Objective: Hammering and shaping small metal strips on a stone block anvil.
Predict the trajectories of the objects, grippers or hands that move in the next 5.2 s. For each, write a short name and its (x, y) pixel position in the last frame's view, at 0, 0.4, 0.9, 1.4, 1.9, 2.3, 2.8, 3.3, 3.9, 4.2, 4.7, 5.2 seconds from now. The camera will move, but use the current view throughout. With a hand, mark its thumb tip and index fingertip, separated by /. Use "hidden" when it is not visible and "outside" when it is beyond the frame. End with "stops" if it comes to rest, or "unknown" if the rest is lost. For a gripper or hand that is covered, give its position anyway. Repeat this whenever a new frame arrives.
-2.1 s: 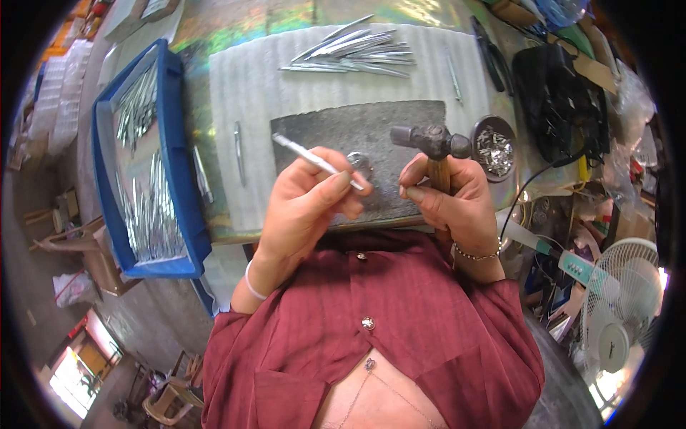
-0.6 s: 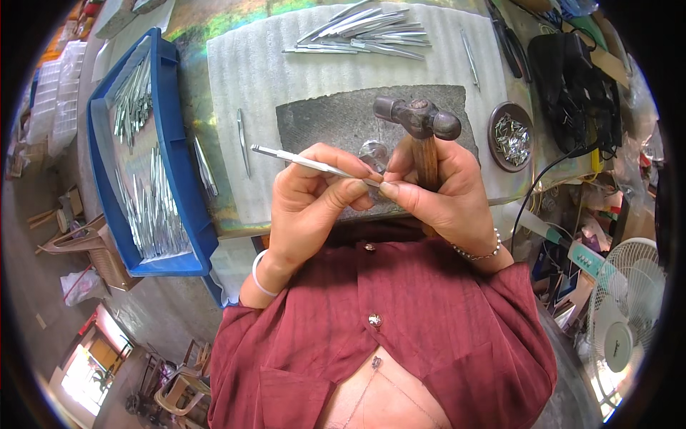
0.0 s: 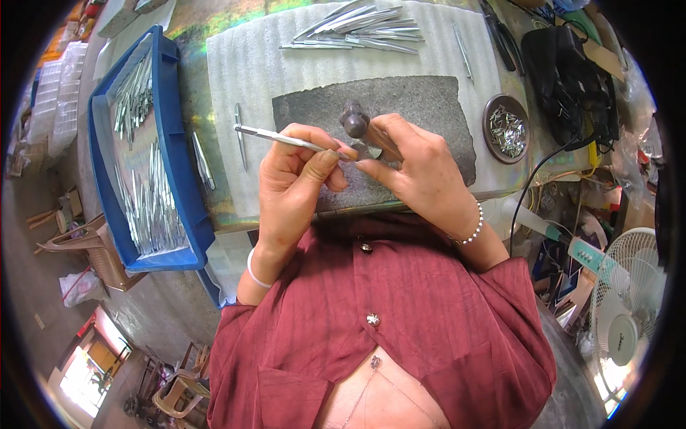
ball-peen hammer with wooden handle: (364, 128) (367, 125) (407, 128) (392, 129) (355, 122) (439, 100) (387, 200) (397, 161) (437, 217) (396, 204) (584, 323) (484, 211)
tapered silver metal strip: (289, 140) (303, 140) (314, 146) (319, 145) (326, 149) (325, 139) (354, 152) (381, 166) stops
left hand: (333, 153)/(329, 142) (345, 151)/(345, 145) (351, 152)/(350, 150) (350, 151)/(351, 150) (351, 152)/(355, 151) (350, 154)/(357, 149) (363, 170)/(371, 155) (364, 166)/(371, 156) (363, 164)/(368, 158) (361, 166)/(369, 156) (364, 164)/(365, 158) (367, 163)/(368, 157)
right hand: (369, 163)/(378, 130) (369, 162)/(379, 128) (411, 163)/(408, 135) (379, 178)/(386, 135) (369, 160)/(363, 121) (421, 141)/(418, 120) (389, 205)/(385, 179) (414, 210)/(397, 178) (469, 244)/(468, 193) (450, 239)/(445, 195) (517, 278)/(519, 249) (498, 241)/(502, 187)

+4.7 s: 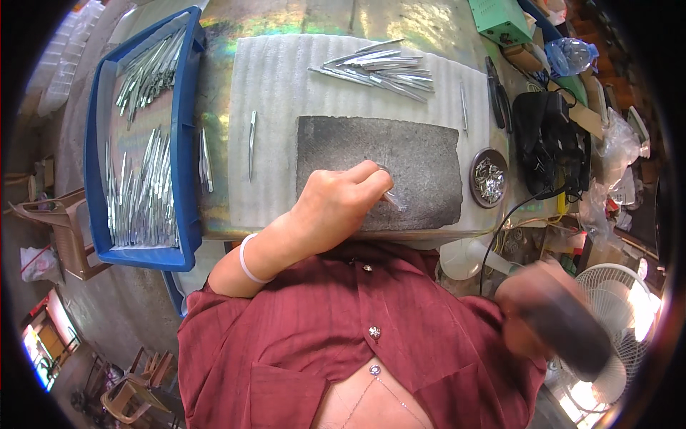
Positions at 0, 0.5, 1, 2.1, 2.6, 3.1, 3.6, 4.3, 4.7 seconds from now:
ball-peen hammer with wooden handle: (557, 322) (495, 238) (520, 247) (418, 157) stops
tapered silver metal strip: (391, 198) (391, 197) (389, 187) (310, 174) (356, 181) (362, 210) (356, 231) (376, 236) (380, 209)
silver metal strip with small screws: (464, 108) (464, 108) (464, 108) (464, 102) (457, 195) (371, 204) (361, 221) (383, 227) (409, 220)
left hand: (374, 195)/(378, 190) (377, 194)/(381, 189) (371, 188)/(382, 187) (332, 178)/(344, 173) (354, 196)/(365, 175) (354, 222)/(356, 211) (363, 210)/(363, 210) (391, 210)/(381, 208) (390, 201)/(382, 192)
right hand: (496, 300)/(499, 277) (487, 267)/(498, 225) (492, 277)/(507, 239) (464, 97)/(469, 82) (458, 187)/(450, 181) (363, 210)/(371, 199) (368, 183)/(375, 194) (393, 169)/(397, 185) (439, 144)/(432, 158)

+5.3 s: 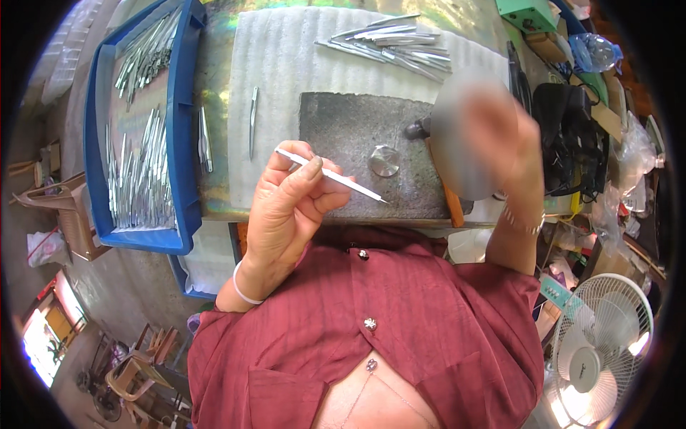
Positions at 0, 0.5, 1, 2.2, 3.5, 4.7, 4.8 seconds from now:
tapered silver metal strip: (330, 175) (348, 226) (330, 225) (347, 223) (335, 222) (330, 221) (329, 220)
silver metal strip with small screws: (467, 138) (489, 100) stops
left hand: (307, 168)/(305, 154) (346, 246)/(347, 229) (327, 238)/(338, 228) (351, 233)/(353, 213) (334, 233)/(351, 209) (335, 229)/(345, 208) (330, 223)/(341, 207)
right hand: (466, 127)/(462, 103) (353, 213)/(347, 208) (327, 202)/(323, 200) (345, 189)/(329, 197) (325, 199)/(322, 201) (320, 187)/(313, 195) (324, 179)/(317, 188)

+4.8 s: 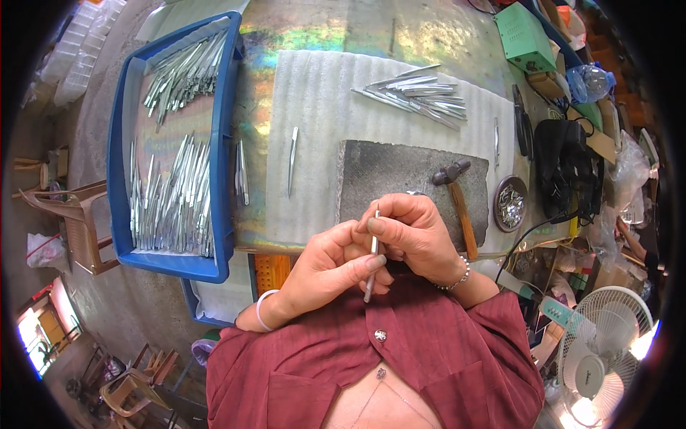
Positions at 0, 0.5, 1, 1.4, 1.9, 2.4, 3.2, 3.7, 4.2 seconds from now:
ball-peen hammer with wooden handle: (457, 195) (457, 195) (457, 195) (454, 187) (472, 201) (523, 192) (525, 192) (518, 186) (538, 193)
tapered silver metal strip: (373, 255) (289, 197) (288, 150) (288, 151) stops
tapered silver metal strip: hidden hidden hidden hidden (412, 51) (355, 161) (342, 190) (331, 194) (343, 197)
left hand: (373, 258)/(381, 244) (269, 186)/(283, 175) (293, 147)/(281, 131) (364, 90)/(359, 78) (400, 58)/(392, 54) (334, 164)/(333, 157) (358, 198)/(358, 190) (354, 208)/(353, 202) (370, 212)/(369, 205)
right hand: (372, 221)/(364, 228) (378, 242)/(368, 204) (467, 215)/(471, 194) (459, 220)/(468, 187) (473, 221)/(482, 198) (514, 204)/(522, 200) (517, 202)/(519, 205) (514, 202)/(517, 203) (525, 198)/(526, 196)

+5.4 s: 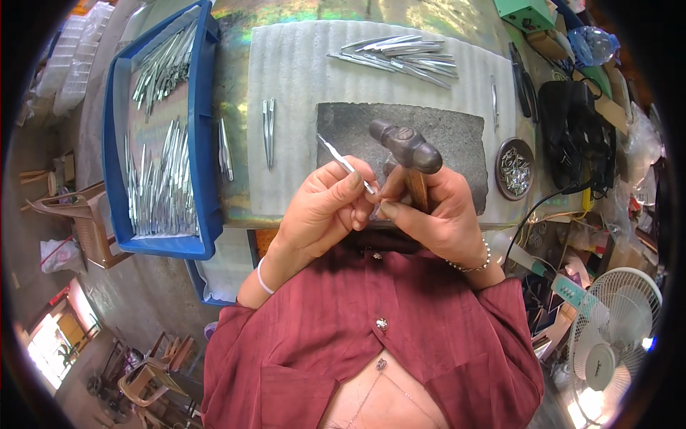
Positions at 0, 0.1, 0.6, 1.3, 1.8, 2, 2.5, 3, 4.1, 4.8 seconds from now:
ball-peen hammer with wooden handle: (411, 161) (409, 163) (410, 163) (422, 149) (423, 150) (454, 144) (453, 152) (452, 151) (459, 226) (478, 218)
tapered silver metal strip: (345, 163) (341, 165) (337, 172) (314, 164) (342, 148) (352, 151) (352, 159) (350, 154) hidden (415, 189)
left hand: (350, 175)/(368, 176) (346, 177)/(364, 178) (350, 183)/(362, 184) (335, 174)/(343, 171) (380, 171)/(381, 163) (385, 170)/(390, 164) (387, 169)/(388, 167) (386, 167)/(385, 166) (396, 191)/(405, 177) (392, 184)/(401, 176)
right hand: (389, 210)/(389, 195) (386, 212)/(389, 195) (388, 210)/(392, 194) (406, 188)/(418, 154) (413, 183)/(421, 155) (445, 172)/(440, 146) (434, 181)/(434, 158) (431, 181)/(435, 158) (422, 224)/(432, 205) (484, 252)/(495, 205)

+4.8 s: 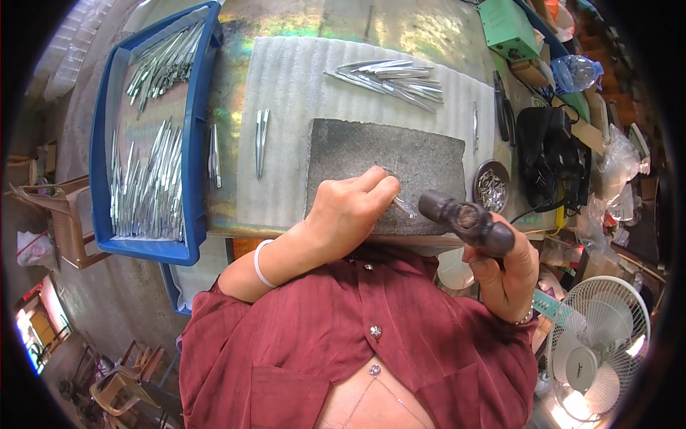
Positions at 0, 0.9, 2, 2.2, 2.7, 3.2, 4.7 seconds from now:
ball-peen hammer with wooden handle: (467, 224) (550, 370) (429, 159) (431, 171) stops
silver metal strip with small screws: (475, 127) (475, 127) (475, 127) (475, 127) (477, 121) (441, 195) (381, 233)
tapered silver metal strip: (401, 204) (401, 205) (318, 142) (323, 141) (347, 148) (367, 173) (374, 243)
left hand: (379, 198)/(389, 191) (377, 196)/(387, 192) (337, 147)/(353, 159) (345, 154)/(355, 151) (367, 163)/(364, 141) (367, 196)/(374, 172) (380, 226)/(378, 222)
right hand: (467, 259)/(478, 216) (504, 317)/(516, 302) (441, 196)/(443, 162) (457, 171)/(461, 149) (479, 122)/(483, 108) (444, 184)/(430, 176) (387, 186)/(393, 198)

